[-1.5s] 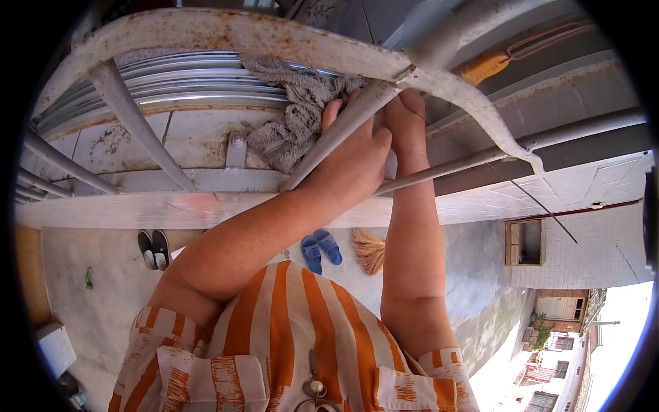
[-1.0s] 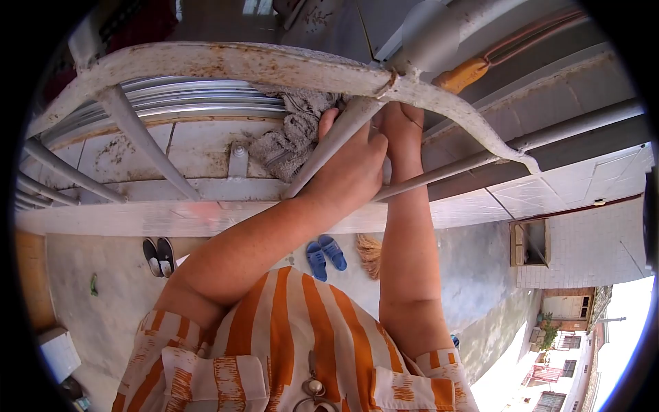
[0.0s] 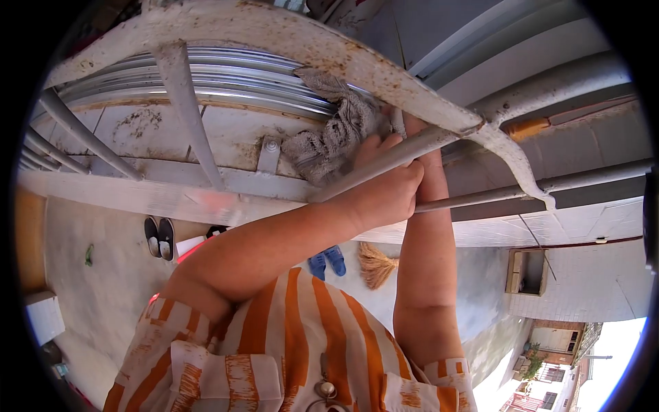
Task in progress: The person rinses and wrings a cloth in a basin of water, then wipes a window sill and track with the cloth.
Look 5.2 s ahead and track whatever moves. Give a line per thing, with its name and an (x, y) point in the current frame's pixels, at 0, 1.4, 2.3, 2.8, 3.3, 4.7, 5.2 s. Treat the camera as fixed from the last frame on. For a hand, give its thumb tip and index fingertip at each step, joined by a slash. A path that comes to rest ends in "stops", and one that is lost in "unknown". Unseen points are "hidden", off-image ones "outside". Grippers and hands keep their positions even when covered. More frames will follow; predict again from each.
grey cloth: (332, 134) (379, 165) (392, 162) stops
long thin wire: (520, 218) (396, 253) (379, 248) (383, 244) stops
left hand: (407, 185)/(405, 182) (394, 109)/(385, 91) (384, 105)/(390, 96) (388, 99)/(396, 95) (409, 111)/(430, 115) (393, 95)/(394, 92) (394, 100)/(396, 96)
right hand: (398, 98)/(390, 96) (416, 148)/(406, 152) (411, 156)/(405, 160) stops

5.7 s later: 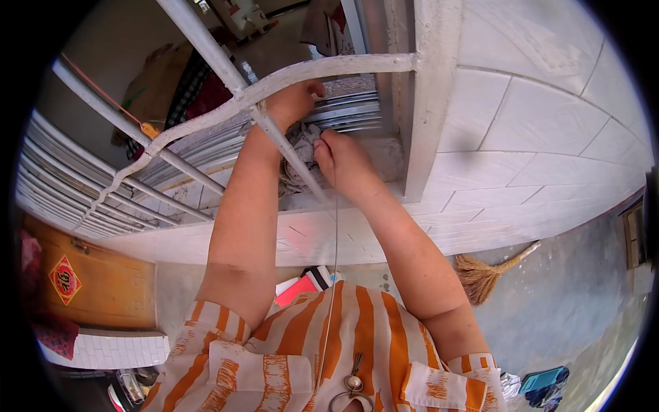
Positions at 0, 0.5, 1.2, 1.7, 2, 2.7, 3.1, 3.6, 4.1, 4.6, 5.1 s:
grey cloth: (302, 157) (302, 157) (300, 156) (299, 154) (299, 156) (297, 156) (297, 156) (289, 164) (284, 158) (298, 158) (308, 155)
long thin wire: (337, 235) (337, 236) (338, 235) (339, 234) (336, 234) (337, 234) (340, 235) (357, 236) (393, 219) (402, 184) (413, 165)
left hand: (308, 101)/(322, 94) (316, 111)/(323, 102) (316, 106)/(319, 102) (321, 104)/(319, 96) (323, 107)/(320, 100) (305, 109)/(314, 98) (305, 102)/(315, 91) (298, 88)/(305, 81) (260, 242)/(271, 235) (226, 255)/(236, 248) (210, 245)/(218, 238)

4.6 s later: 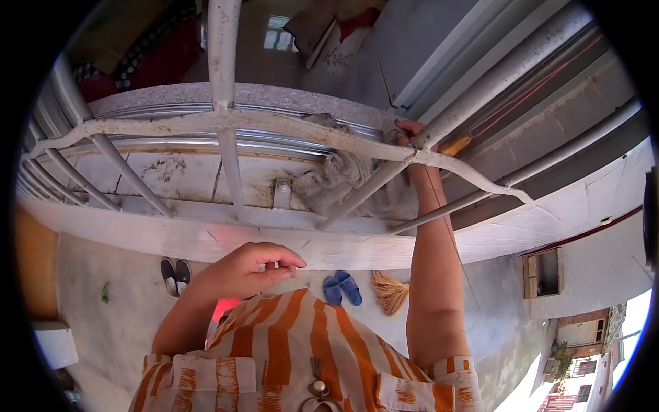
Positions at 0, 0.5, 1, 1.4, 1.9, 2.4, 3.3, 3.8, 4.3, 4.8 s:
grey cloth: (345, 173) (355, 174) (371, 173) (374, 174) (376, 174) (371, 174) (363, 176) (387, 205) (378, 209) (366, 189)
long thin wire: (451, 232) (477, 228) (485, 233) (483, 240) (496, 238) (494, 234) (489, 248) (454, 342) (441, 357) (447, 341)
left hand: (290, 277)/(303, 268) (273, 264)/(288, 256) (226, 230)/(236, 225) (229, 203)/(236, 198) (231, 202)/(238, 197) (238, 204)/(243, 199) (231, 199)/(238, 194) (232, 225)/(241, 213) (384, 290)/(411, 256) (409, 271)/(412, 261)
right hand: (398, 137)/(399, 129) (381, 138)/(376, 131) (426, 139)/(428, 132) (404, 140)/(407, 131) (422, 124)/(422, 119) (394, 140)/(388, 123) (445, 153)/(447, 140) (474, 283)/(488, 278) (447, 283)/(456, 284) (450, 283)/(449, 287)

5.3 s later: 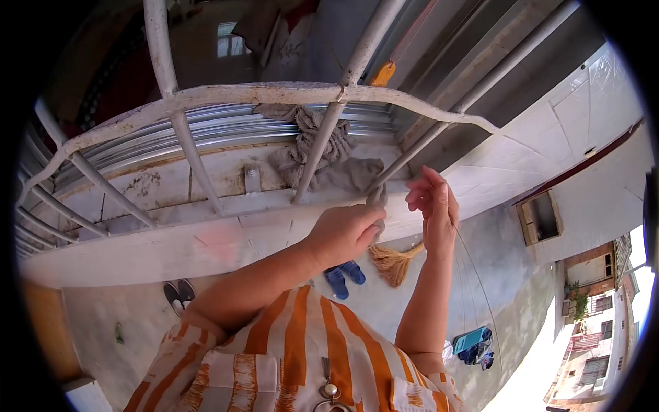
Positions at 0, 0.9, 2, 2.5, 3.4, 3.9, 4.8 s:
grey cloth: (324, 157) (322, 157) (325, 158) (325, 156) (332, 152) (344, 156) (380, 177)
long thin wire: (468, 252) (434, 186) (457, 188) (457, 189) (454, 196) (418, 260) (415, 249)
left hand: (373, 225)/(380, 213) (357, 213)/(364, 208) (356, 213)/(364, 207) (359, 213)/(364, 207) (359, 213)/(364, 207) (372, 209)/(382, 201) (361, 108)/(367, 102)
right hand: (440, 173)/(421, 164) (395, 117)/(389, 125) (390, 118)/(383, 123) (381, 118)/(374, 117) (388, 120)/(377, 117) (387, 171)/(382, 163) (395, 180)/(392, 173)

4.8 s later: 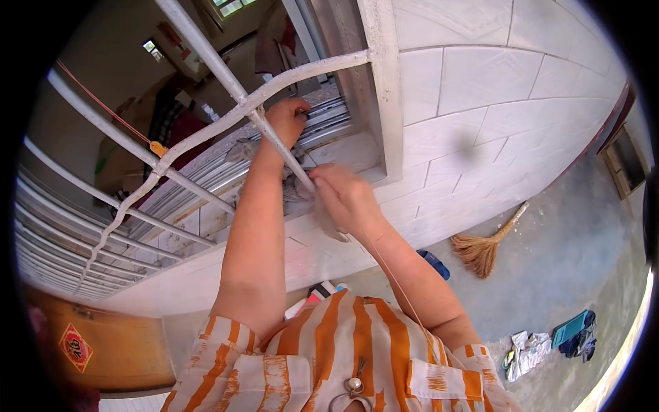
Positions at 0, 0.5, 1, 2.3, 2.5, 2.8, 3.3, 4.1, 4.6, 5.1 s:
grey cloth: (301, 187) (307, 186) (305, 187) (255, 175) (250, 176) (248, 177) stops
long thin wire: (379, 255) (382, 249) (378, 246) (418, 188) (423, 173) (408, 167) (423, 149) (419, 148) (420, 145) (398, 164)
left hand: (304, 117)/(309, 109) (305, 115)/(305, 112) (298, 114)/(299, 111) (299, 196)/(302, 189) (299, 198)/(301, 189) stops
right hand: (324, 182)/(319, 176) (326, 183)/(319, 177) (325, 186)/(320, 178) (338, 112)/(333, 112) (336, 111)/(333, 110) (334, 112)/(331, 112) (328, 116)/(326, 115) (330, 112)/(327, 116) (326, 117)/(324, 117) (308, 125)/(305, 125)

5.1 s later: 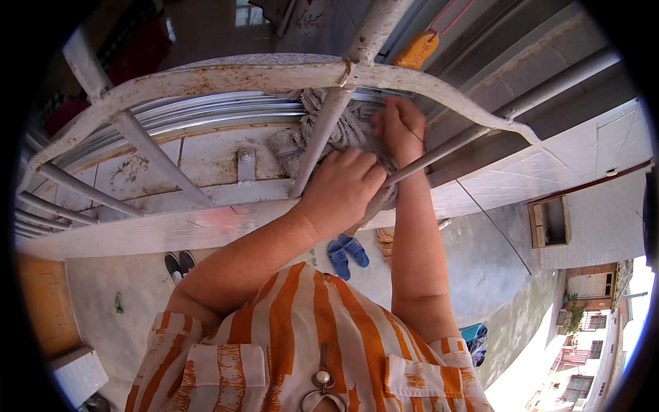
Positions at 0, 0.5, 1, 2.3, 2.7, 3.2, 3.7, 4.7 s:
grey cloth: (335, 136) (335, 136) (336, 135) (343, 134) (347, 147) stops
long thin wire: (463, 190) (464, 198) (466, 192) (463, 183) (466, 244) (457, 269) (477, 184) (502, 171)
left hand: (375, 185)/(376, 179) (369, 185)/(376, 177) (369, 186)/(376, 177) (366, 184)/(376, 176) (389, 201)/(393, 177) (372, 227)/(372, 221) (322, 213)/(332, 205) (287, 166)/(290, 164)
right hand: (387, 103)/(379, 99) (398, 105)/(390, 100) (383, 103)/(374, 99) (419, 119)/(405, 109) (446, 207)/(434, 196) (430, 231)/(414, 225) (403, 88)/(389, 87) (374, 81)/(376, 79)

